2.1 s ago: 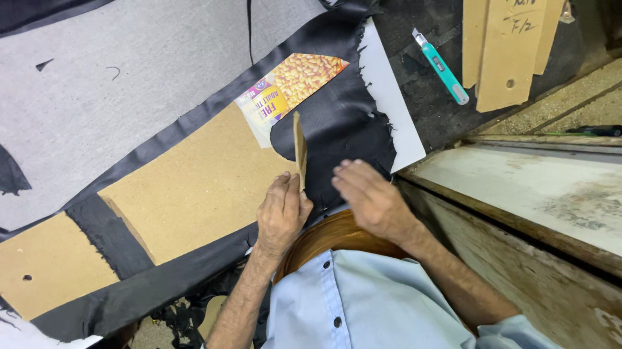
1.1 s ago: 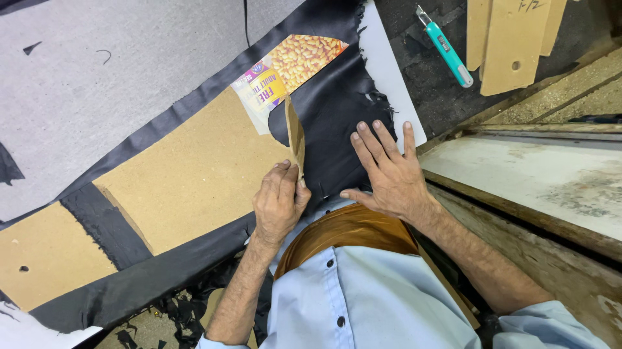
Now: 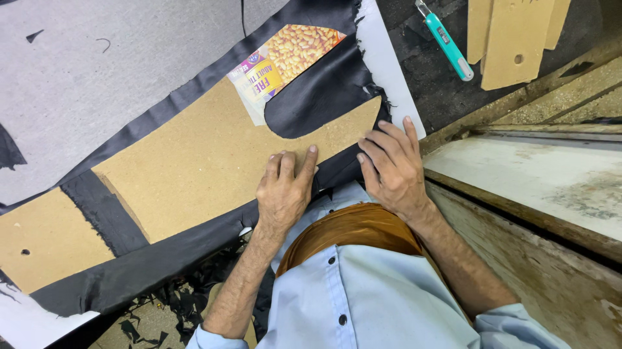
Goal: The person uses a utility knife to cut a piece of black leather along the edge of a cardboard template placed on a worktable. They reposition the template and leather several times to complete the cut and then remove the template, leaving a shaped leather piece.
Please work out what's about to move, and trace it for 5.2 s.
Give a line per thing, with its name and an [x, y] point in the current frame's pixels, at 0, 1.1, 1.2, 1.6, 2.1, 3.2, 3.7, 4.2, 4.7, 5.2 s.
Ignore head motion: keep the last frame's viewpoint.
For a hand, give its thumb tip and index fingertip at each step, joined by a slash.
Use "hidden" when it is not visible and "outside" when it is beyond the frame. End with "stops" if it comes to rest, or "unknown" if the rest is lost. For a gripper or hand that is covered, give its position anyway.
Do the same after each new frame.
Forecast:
long cardboard template with printed patch: [180, 174] [218, 155] [219, 151] [219, 150] [188, 174] [185, 170] [185, 170] [183, 170] [182, 171] [176, 168]
left hand: [316, 170]/[314, 147] [131, 248]/[90, 244] [122, 249]/[84, 246] [106, 248]/[62, 247] [102, 269]/[60, 269] [92, 269]/[45, 252] [93, 260]/[45, 242] [91, 263]/[40, 249] [100, 263]/[61, 250] [253, 192]/[192, 192]
right hand: [358, 159]/[361, 139] [363, 138]/[365, 113] [366, 135]/[369, 110] [372, 135]/[376, 110] [356, 151]/[354, 121] [351, 153]/[332, 122] [354, 160]/[334, 127] [353, 157]/[336, 127] [371, 147]/[380, 131] [362, 143]/[383, 129]

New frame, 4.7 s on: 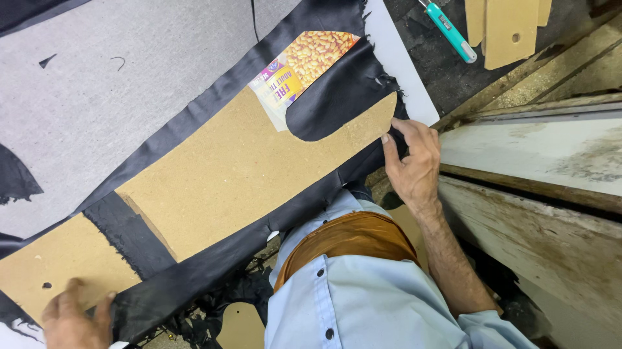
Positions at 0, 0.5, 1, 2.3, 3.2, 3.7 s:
long cardboard template with printed patch: [199, 184] [196, 181] [199, 174] [200, 180] [227, 163] [227, 163]
black leather sheet: [335, 97] [335, 97] [335, 97] [335, 97] [335, 97] [287, 138]
left hand: [118, 290]/[78, 281] [273, 197]/[213, 204] [269, 205]/[210, 212] [271, 205]/[209, 206] [221, 221]/[169, 222] outside
right hand: [386, 139]/[394, 122] [376, 136]/[394, 121] [335, 206]/[340, 197] [385, 142]/[387, 123] [256, 178]/[234, 146] [257, 169]/[237, 139]

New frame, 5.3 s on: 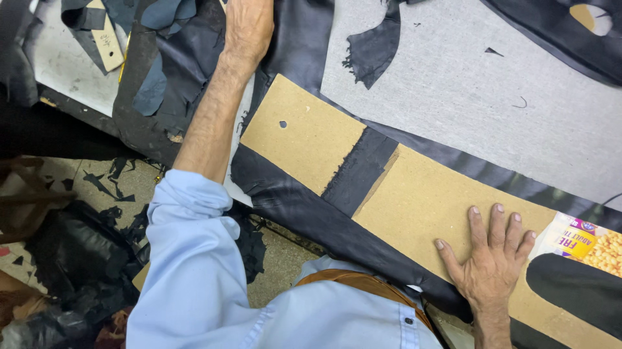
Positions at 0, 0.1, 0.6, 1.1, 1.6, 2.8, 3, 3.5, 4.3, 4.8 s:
right hand: [439, 244]/[473, 212] [438, 245]/[473, 212] [441, 243]/[476, 211] [440, 244]/[478, 212] [472, 264]/[503, 248] [458, 261]/[495, 239] [459, 261]/[496, 238] [458, 259]/[495, 237] [495, 278]/[522, 268] [484, 294]/[504, 281]

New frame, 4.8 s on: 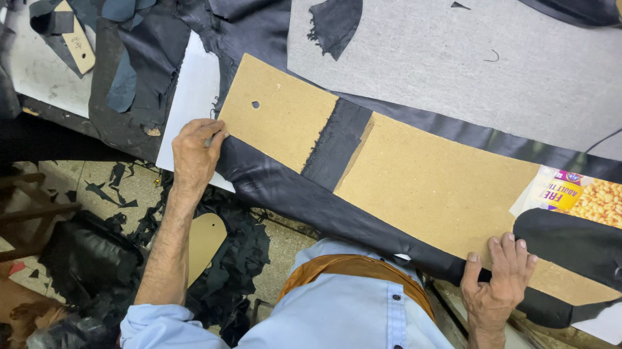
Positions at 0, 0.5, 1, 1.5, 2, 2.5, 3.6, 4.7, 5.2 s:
black leather sheet: [573, 244] [573, 244] [573, 244] [573, 244] [558, 240] [561, 241] [450, 130] stops
teal utility knife: hidden hidden hidden outside outside outside outside outside [492, 280]
left hand: [224, 132]/[221, 121] [225, 130]/[222, 122] [262, 148]/[237, 122] [264, 159]/[224, 132] [251, 153]/[215, 127] [254, 152]/[219, 121] [243, 150]/[211, 123] [261, 144]/[218, 115] [289, 171]/[254, 129]
right hand: [475, 256]/[493, 241] [476, 257]/[493, 241] [472, 257]/[492, 242] [503, 272]/[548, 263] outside outside [607, 321]/outside outside [490, 282]/[499, 277]

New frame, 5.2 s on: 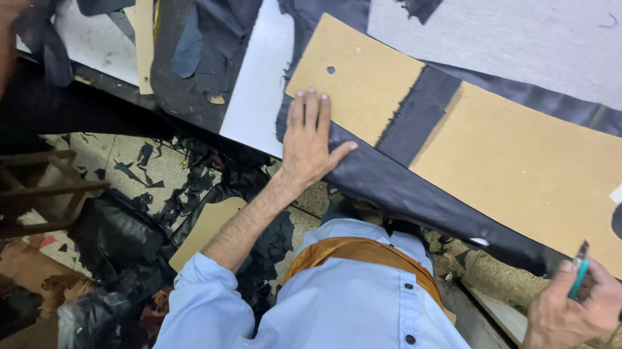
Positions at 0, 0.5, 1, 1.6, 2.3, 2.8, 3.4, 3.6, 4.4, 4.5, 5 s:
teal utility knife: [579, 273] [454, 222] [416, 195] [309, 117] [323, 134] [392, 171] [399, 191] [503, 242] [522, 269] [577, 292] outside
left hand: [353, 146]/[321, 98] [301, 107]/[302, 88] [309, 92]/[335, 61] [313, 106]/[383, 82] [315, 104]/[377, 86] [306, 100]/[369, 82] [418, 171]/[488, 190] [411, 176]/[473, 189] [539, 235]/[576, 257] [538, 238]/[577, 255] [542, 227]/[575, 251]
right hand: [568, 276]/[579, 273] [454, 219]/[464, 215] [414, 197]/[419, 186] [311, 129]/[304, 109] [291, 129]/[295, 111] [350, 155]/[353, 140] [359, 179]/[364, 167] [432, 212]/[437, 199] [475, 248]/[485, 248] [515, 275]/[525, 266] outside

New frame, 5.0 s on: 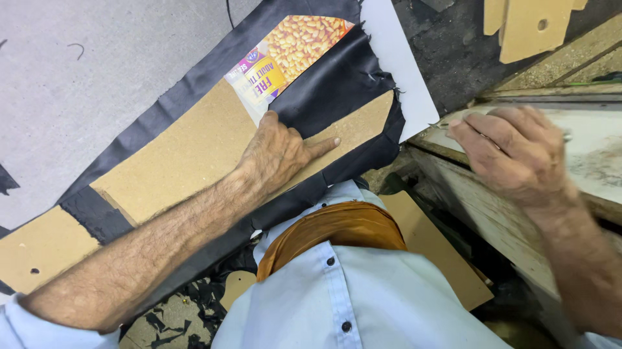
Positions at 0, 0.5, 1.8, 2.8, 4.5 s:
teal utility knife: [496, 134] [404, 150] [395, 186] [337, 198] [221, 196]
black leather offcut strip: hidden hidden [291, 205] [201, 253] [148, 326]
left hand: [293, 154]/[332, 138] [343, 136]/[368, 110] [357, 124]/[386, 83] [264, 259]/[251, 244] outside
right hand: [457, 131]/[456, 123] [392, 140]/[403, 130] [390, 181]/[399, 170] [321, 197]/[326, 189] [206, 210]/[217, 199]

